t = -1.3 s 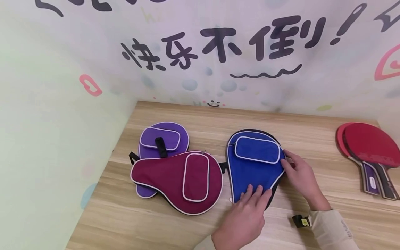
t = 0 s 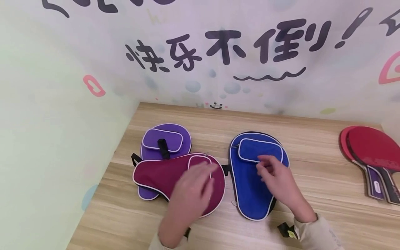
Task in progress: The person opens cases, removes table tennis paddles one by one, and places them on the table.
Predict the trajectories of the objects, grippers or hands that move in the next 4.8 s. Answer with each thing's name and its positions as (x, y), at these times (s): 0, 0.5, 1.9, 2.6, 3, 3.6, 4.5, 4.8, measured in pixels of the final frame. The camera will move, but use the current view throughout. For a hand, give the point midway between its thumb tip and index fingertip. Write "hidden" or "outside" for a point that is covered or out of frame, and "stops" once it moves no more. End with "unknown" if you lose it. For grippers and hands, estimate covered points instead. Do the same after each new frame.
maroon paddle case: (174, 177) (182, 183) (200, 174) (246, 175) (260, 188) (261, 189) (263, 194) (264, 195)
left hand: (215, 173) (163, 160) (160, 170) (215, 196) (243, 218) (244, 218) (248, 195) (259, 201)
right hand: (256, 163) (225, 183) (240, 165) (279, 143) (276, 143) (273, 145) (264, 145) (250, 142)

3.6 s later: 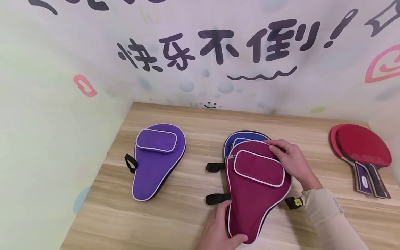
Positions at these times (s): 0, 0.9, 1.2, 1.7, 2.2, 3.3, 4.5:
left hand: (239, 216) (242, 193) (253, 199) (255, 205) (254, 204) (253, 204) (254, 199)
right hand: (266, 144) (258, 143) (244, 141) (227, 147) (228, 153) (243, 141) (280, 150)

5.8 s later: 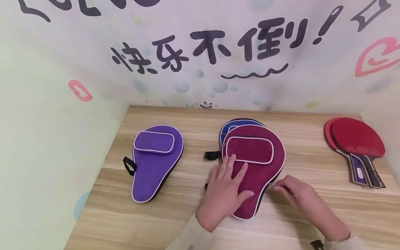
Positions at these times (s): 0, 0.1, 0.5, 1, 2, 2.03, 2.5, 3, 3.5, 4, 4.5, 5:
maroon paddle case: (251, 166) (251, 165) (251, 163) (252, 163) (251, 163) (251, 163) (250, 164) (250, 164) (249, 163) (240, 168) (225, 168) (225, 170)
right hand: (275, 190) (270, 194) (258, 213) (240, 220) (264, 188) (268, 185) (279, 166) (275, 170) (274, 168) stops

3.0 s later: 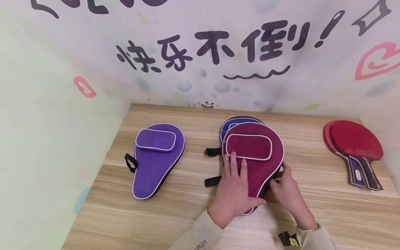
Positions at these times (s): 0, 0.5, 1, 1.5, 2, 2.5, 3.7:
maroon paddle case: (251, 163) (249, 162) (241, 167) (226, 167) stops
left hand: (253, 179) (249, 177) (231, 177) (194, 179) (192, 181) (215, 184) (217, 191)
right hand: (275, 170) (274, 168) (272, 168) (271, 168) (273, 168) (273, 173) (259, 184)

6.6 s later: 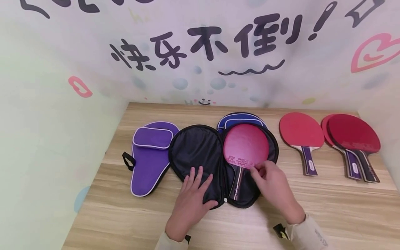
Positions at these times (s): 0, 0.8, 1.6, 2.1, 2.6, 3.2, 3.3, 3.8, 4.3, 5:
dark red paddle with black handle: (245, 153) (246, 154) (258, 152) (300, 134) (306, 137) (309, 137) stops
right hand: (253, 169) (236, 184) (269, 184) (303, 165) (311, 163) (320, 164) (320, 165) (319, 165) (289, 144) (276, 145)

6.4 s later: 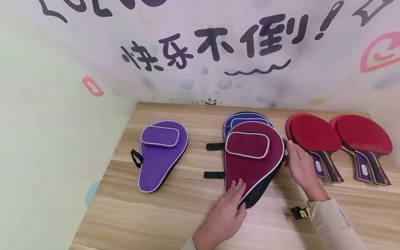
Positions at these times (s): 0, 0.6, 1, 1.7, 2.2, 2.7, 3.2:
left hand: (243, 193) (248, 198) (249, 200) (245, 203) (212, 177) (165, 162) (140, 163)
right hand: (286, 140) (284, 143) (283, 146) (285, 143) (264, 122) (201, 120) (178, 137)

